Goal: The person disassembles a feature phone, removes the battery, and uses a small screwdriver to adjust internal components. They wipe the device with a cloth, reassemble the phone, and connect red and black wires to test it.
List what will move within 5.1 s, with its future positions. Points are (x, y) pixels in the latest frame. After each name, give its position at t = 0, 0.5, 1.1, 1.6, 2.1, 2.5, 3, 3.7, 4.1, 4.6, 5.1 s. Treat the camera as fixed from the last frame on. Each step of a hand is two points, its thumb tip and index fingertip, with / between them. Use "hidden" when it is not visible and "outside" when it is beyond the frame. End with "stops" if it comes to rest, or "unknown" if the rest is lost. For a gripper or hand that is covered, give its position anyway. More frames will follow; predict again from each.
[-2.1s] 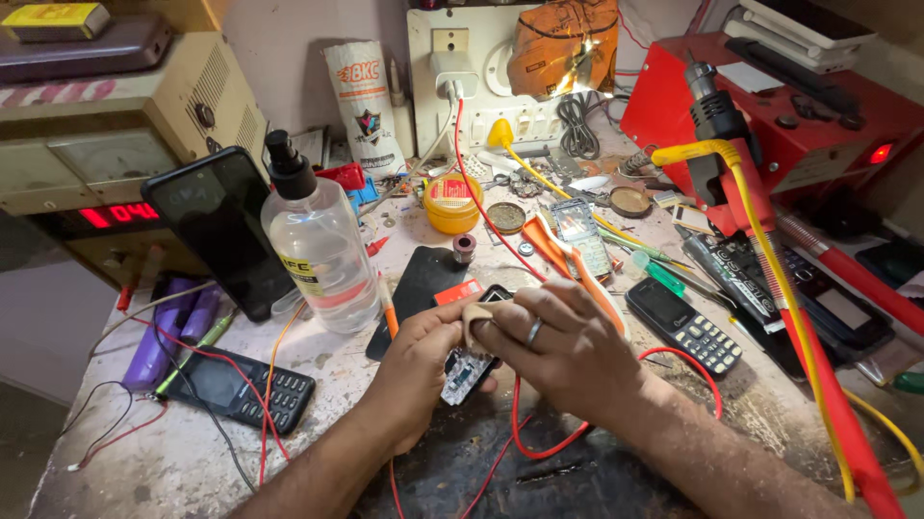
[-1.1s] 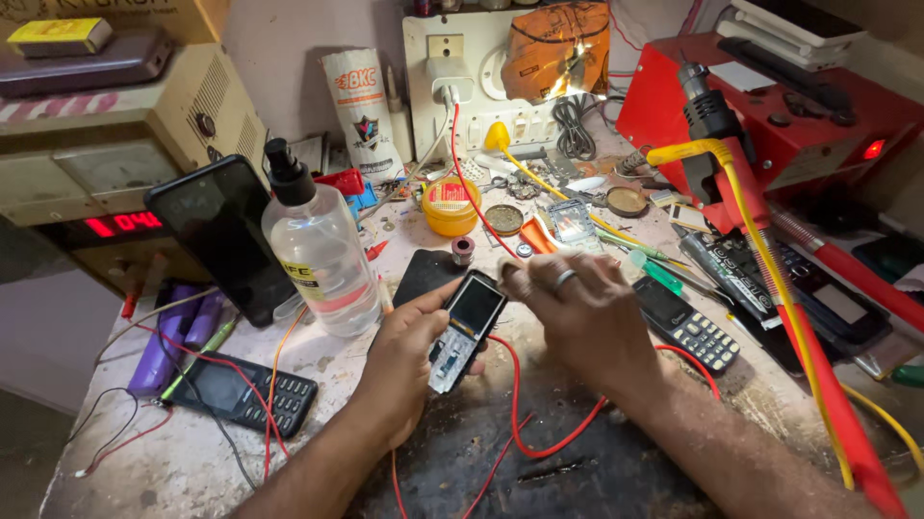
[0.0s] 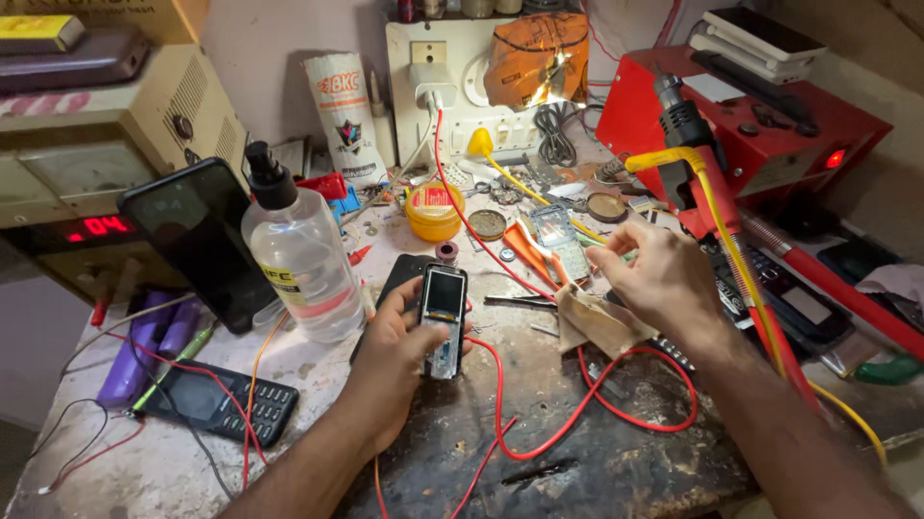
black feature phone body: (442, 321) (431, 319) (413, 303) (424, 299) (440, 304) (444, 299) (446, 306) (453, 307) (453, 314) (475, 308) (464, 314)
phone front cover with keypad: (560, 242) (555, 217) (530, 233) (504, 249) (464, 274) (454, 302) (452, 302) hidden hidden hidden hidden
left hand: (442, 329)/(436, 281) (437, 329)/(422, 269) (395, 297)/(397, 260) (399, 288)/(411, 251) (426, 300)/(426, 257) (435, 305)/(417, 262) (443, 308)/(423, 254) (452, 311)/(435, 263) (457, 320)/(418, 255) (456, 328)/(456, 285) (451, 320)/(450, 296)
right hand: (592, 255)/(611, 254) (565, 238)/(590, 243) (532, 325)/(530, 311) (532, 257)/(527, 240) (510, 280)/(483, 257) (465, 354)/(452, 292) (460, 376)/(452, 294) (472, 373)/(457, 298) (468, 373)/(452, 305) (515, 308)/(506, 279) (511, 311)/(504, 289)

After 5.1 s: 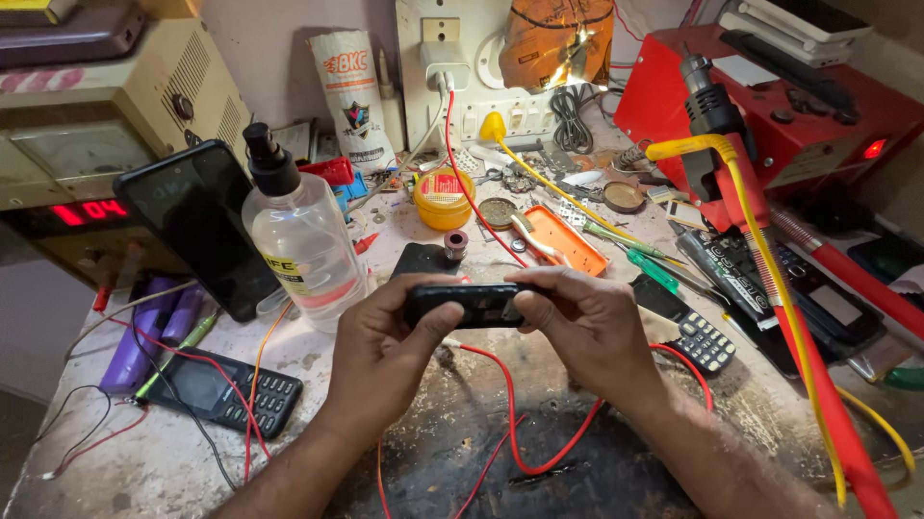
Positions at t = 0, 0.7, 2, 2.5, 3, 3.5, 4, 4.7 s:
black feature phone body: (471, 306) (470, 294) (469, 295) (503, 321) (487, 307) (493, 306) (446, 279) (425, 285)
beige wiping cloth: (657, 327) (657, 327) (657, 327) (657, 327) (657, 327) (657, 327) (598, 316) (426, 418)
orange and white toothbrush: (540, 245) (540, 245) (540, 245) (540, 245) (540, 245) (540, 245) (540, 245) (563, 268)
left hand: (457, 312)/(457, 287) (442, 290)/(445, 266) (457, 317)/(461, 282) (474, 342)/(490, 298) (474, 331)/(472, 289) (462, 321)/(466, 301) (431, 285)/(432, 280) (419, 299)/(426, 274)
right hand: (520, 304)/(513, 280) (522, 289)/(500, 274) (505, 315)/(518, 246) (504, 336)/(504, 302) (513, 322)/(518, 264) (531, 298)/(536, 251) (603, 311)/(604, 286) (582, 288)/(591, 280)

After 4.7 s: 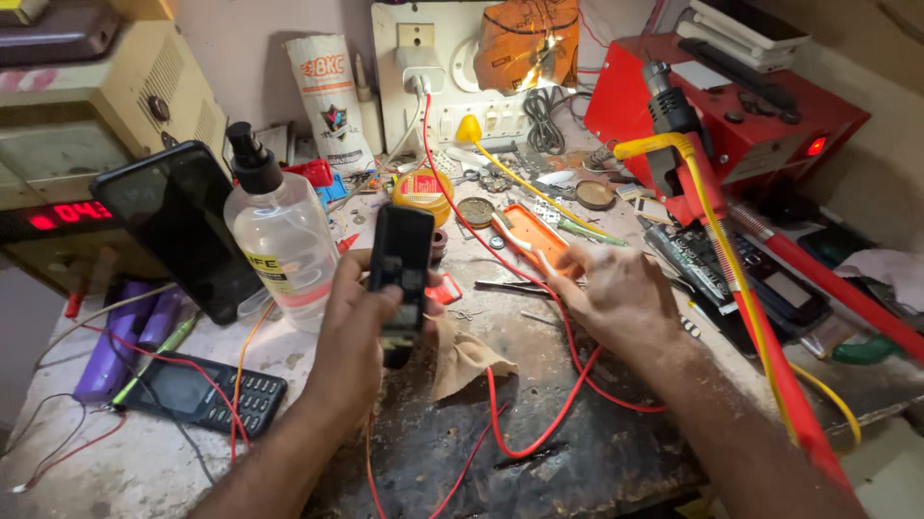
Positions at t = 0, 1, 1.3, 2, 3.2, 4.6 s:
black feature phone body: (399, 275) (426, 295) (461, 291) (472, 327) (484, 350) (484, 351)
orange and white toothbrush: (531, 254) (603, 212) stops
small green screwdriver: (583, 231) (576, 226) (558, 193) (543, 183) (491, 230) (456, 253)
left hand: (393, 289)/(399, 265) (421, 299)/(419, 302) (473, 266)/(475, 262) (478, 312)/(452, 268) (461, 371)/(452, 274) (459, 358)/(452, 301)
right hand: (551, 276)/(560, 269) (588, 238)/(582, 219) (562, 201)/(563, 194) (536, 202)/(564, 149) (487, 239)/(511, 184) (456, 277)/(475, 219)

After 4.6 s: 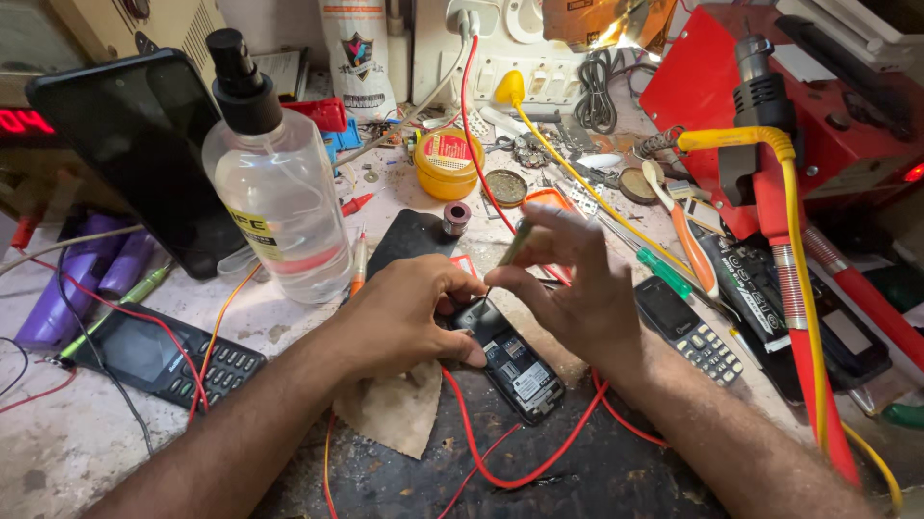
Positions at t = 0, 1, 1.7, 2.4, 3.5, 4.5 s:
small green screwdriver: (510, 252) (511, 238) (509, 248) (501, 247) (620, 196) (557, 214)
left hand: (479, 366)/(478, 294) (486, 361)/(474, 334) (512, 375)/(470, 327) (520, 378)/(474, 323) (539, 384)/(511, 303) (533, 431)/(521, 343)
right hand: (493, 272)/(534, 208) (503, 266)/(535, 206) (501, 263)/(540, 207) (495, 268)/(525, 213) (606, 207)/(647, 150) (536, 235)/(585, 166)

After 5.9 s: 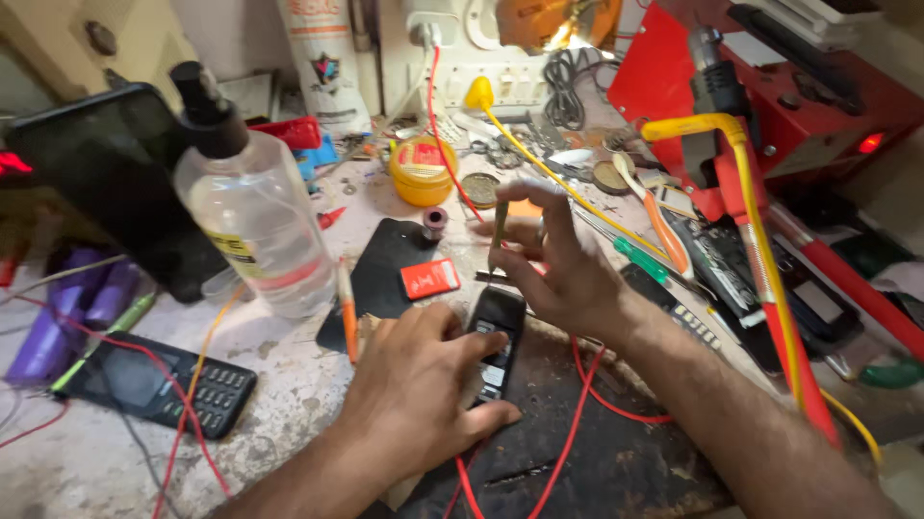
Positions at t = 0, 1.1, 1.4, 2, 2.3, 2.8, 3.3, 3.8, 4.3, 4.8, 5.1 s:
black feature phone body: (494, 346) (494, 343) (493, 339) (498, 324) stops
small green screwdriver: (497, 238) (494, 245) (533, 216) (586, 189) (583, 193) (544, 196) (531, 215) (517, 221) (517, 219) (509, 226) (524, 216)
left hand: (511, 423)/(504, 341) (512, 427)/(509, 338) (492, 407)/(493, 326) (472, 373)/(459, 273) (471, 378)/(457, 277) (474, 377)/(457, 301) (472, 374)/(451, 303) (472, 377)/(453, 302) (474, 377)/(454, 300) (469, 381)/(474, 286) (468, 378)/(479, 291)
right hand: (484, 256)/(511, 193) (494, 265)/(512, 202) (521, 231)/(548, 178) (569, 211)/(604, 138) (567, 213)/(597, 142) (527, 227)/(565, 146) (515, 235)/(555, 157) (503, 244)/(539, 164) (499, 249)/(539, 165) (489, 258)/(529, 170) (502, 249)/(547, 158)

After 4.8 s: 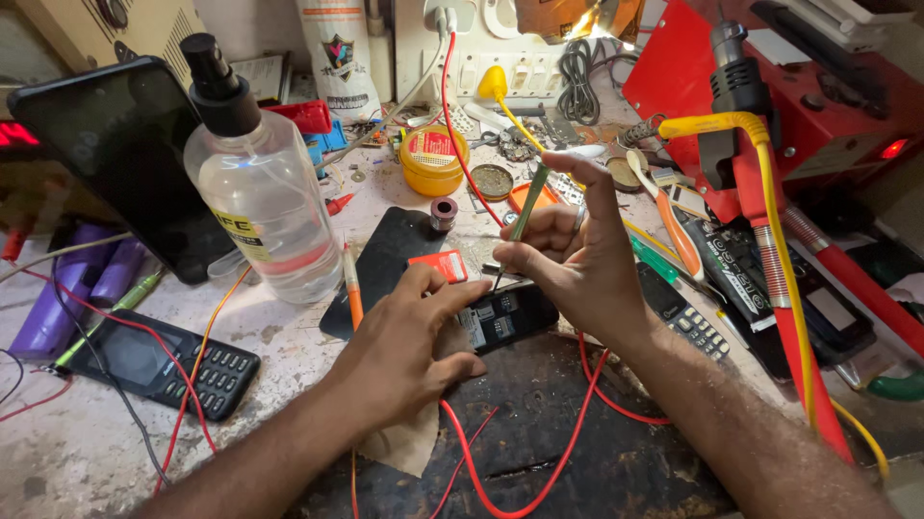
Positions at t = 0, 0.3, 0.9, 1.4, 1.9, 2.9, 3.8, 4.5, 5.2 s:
small green screwdriver: (523, 221) (538, 210) (525, 222) (525, 222) (506, 245) (504, 257) (497, 248) stops
right hand: (501, 252)/(545, 163) (515, 244)/(564, 152) (505, 255)/(551, 166) (505, 254)/(551, 165) (490, 274)/(525, 198) (497, 263)/(530, 211) (491, 268)/(518, 204) (488, 280)/(503, 208) (491, 277)/(505, 209)

